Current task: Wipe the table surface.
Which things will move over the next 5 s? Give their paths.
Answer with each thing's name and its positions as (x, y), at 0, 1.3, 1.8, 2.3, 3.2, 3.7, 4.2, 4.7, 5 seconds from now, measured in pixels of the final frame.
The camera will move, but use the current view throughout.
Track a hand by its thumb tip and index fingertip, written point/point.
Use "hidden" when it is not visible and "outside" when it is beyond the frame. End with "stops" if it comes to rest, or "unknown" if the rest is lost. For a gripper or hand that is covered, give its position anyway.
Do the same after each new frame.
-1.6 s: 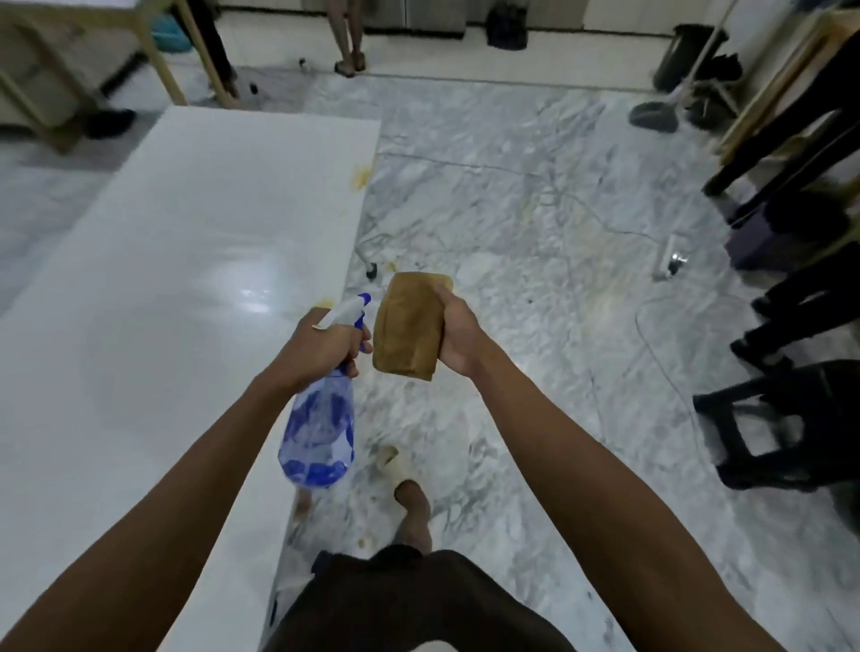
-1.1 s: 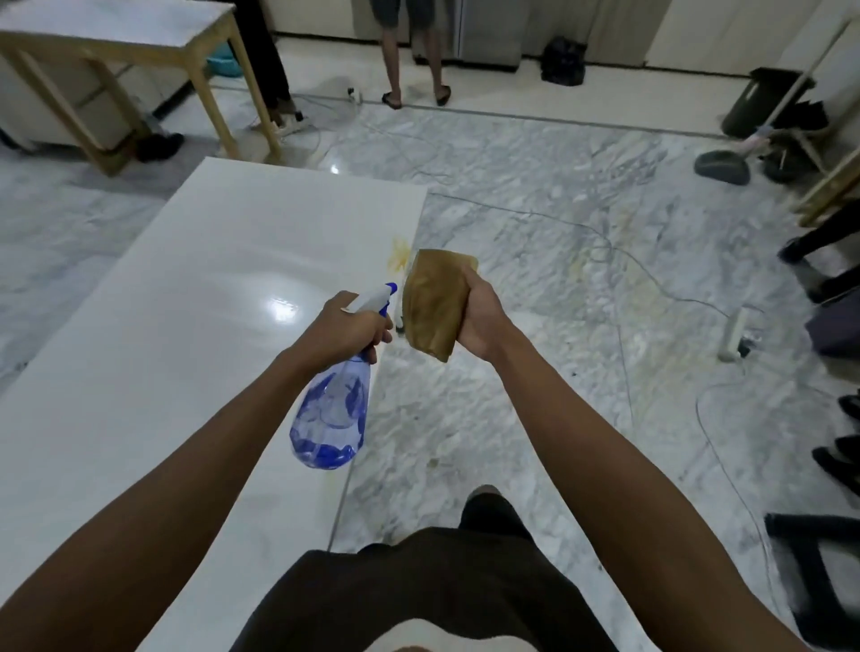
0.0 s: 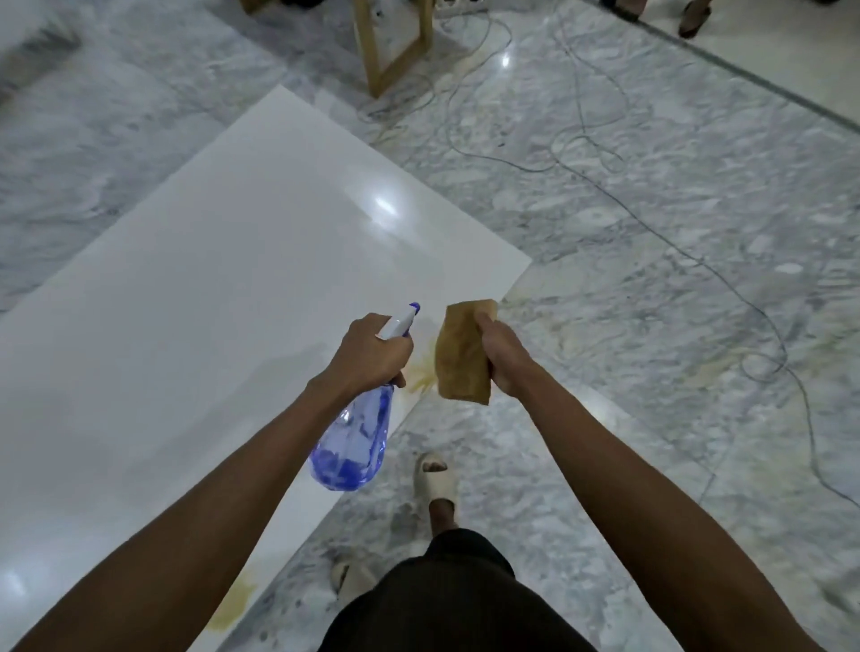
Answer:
blue spray bottle: (359, 418) (190, 522) outside outside outside outside outside outside outside
folded tan cloth: (464, 352) (450, 334) (371, 417) (291, 500) outside outside outside outside outside
left hand: (400, 347)/(392, 358) (238, 441)/(246, 447) (96, 564)/(117, 558) outside/(46, 644) outside outside outside outside outside
right hand: (476, 309)/(459, 327) (414, 337)/(426, 333) (327, 422)/(352, 393) (245, 504)/(275, 466) outside outside outside outside outside

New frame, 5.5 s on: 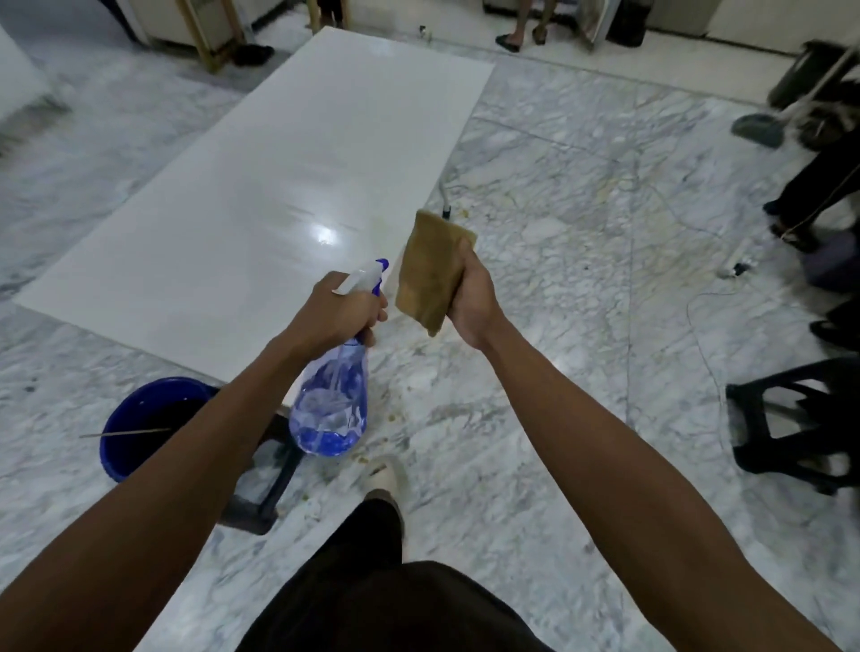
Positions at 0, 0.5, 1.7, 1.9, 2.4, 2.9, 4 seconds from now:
blue spray bottle: (333, 384) (394, 205) (485, 57) (484, 52) (491, 41) (490, 42) (467, 104)
folded tan cloth: (433, 270) (472, 180) (517, 37) (518, 27) (514, 69) (485, 64) (472, 87)
left hand: (368, 302)/(378, 312) (433, 160)/(437, 166) (504, 27)/(501, 39) (502, 25)/(502, 33) (497, 16)/(494, 28) (487, 29)/(488, 35) (472, 85)/(473, 94)
right hand: (464, 242)/(433, 251) (494, 153)/(471, 168) (535, 15)/(513, 27) (535, 6)/(514, 20) (518, 46)/(507, 68) (475, 67)/(473, 65) (461, 96)/(457, 91)

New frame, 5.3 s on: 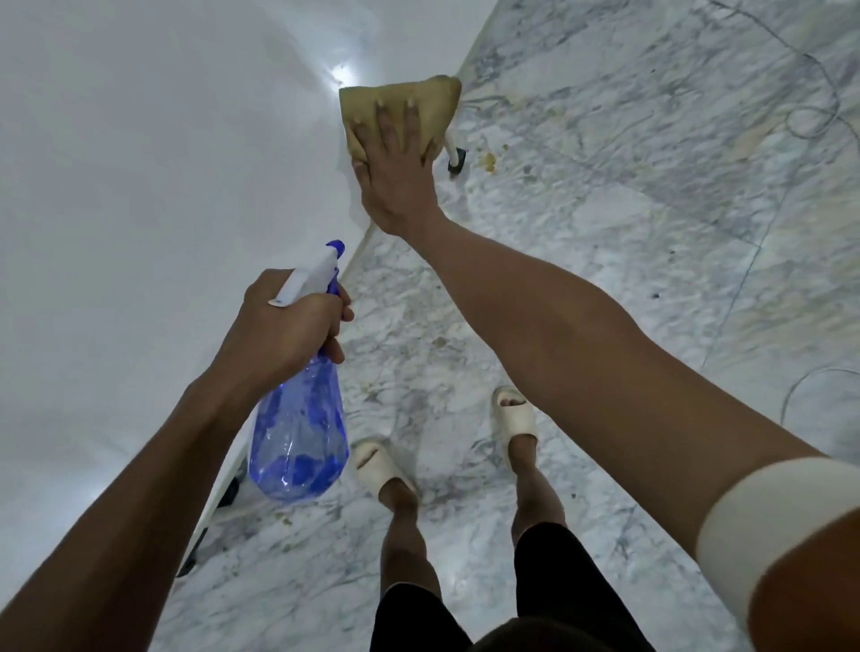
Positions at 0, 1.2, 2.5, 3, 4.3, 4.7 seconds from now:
blue spray bottle: (301, 411) outside outside outside outside outside
folded tan cloth: (398, 117) (231, 417) outside outside outside outside
left hand: (327, 319)/(344, 317) outside outside outside outside outside
right hand: (363, 159)/(365, 132) (187, 455)/(198, 410) outside outside outside outside

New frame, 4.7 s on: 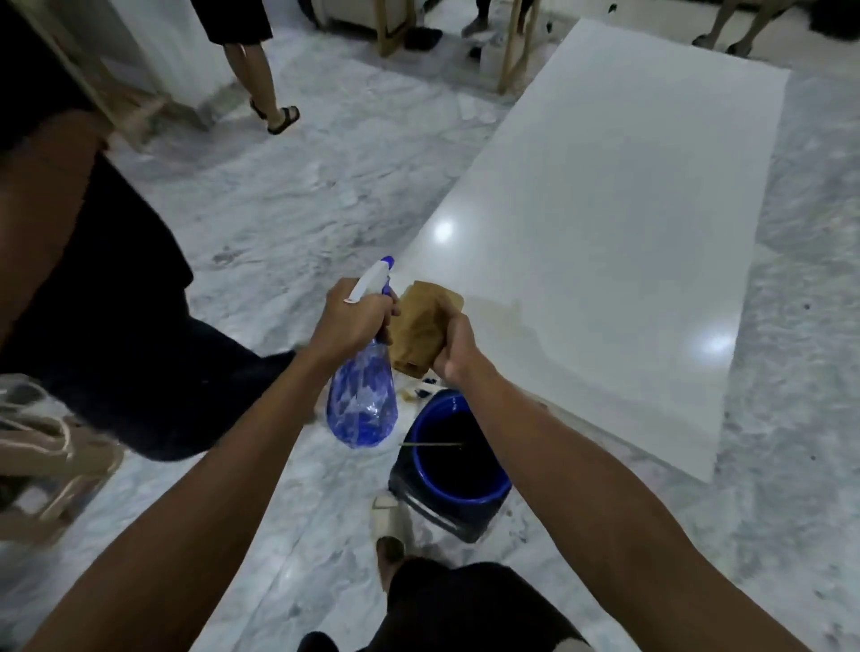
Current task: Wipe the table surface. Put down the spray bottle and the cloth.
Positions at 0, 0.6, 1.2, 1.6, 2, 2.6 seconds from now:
blue spray bottle: (363, 376) (380, 247) (458, 199) (468, 207) (467, 204) (468, 212)
folded tan cloth: (422, 328) (447, 271) (480, 274) (469, 294) (474, 266) (448, 283)
left hand: (383, 313)/(396, 314) (410, 202)/(418, 203) (488, 187)/(501, 195) (494, 202)/(508, 204) (482, 199)/(482, 213) (469, 218)/(482, 220)
right hand: (437, 303)/(415, 313) (471, 250)/(456, 258) (502, 272)/(495, 273) (485, 291)/(484, 306) (468, 263)/(482, 273) (440, 262)/(463, 276)

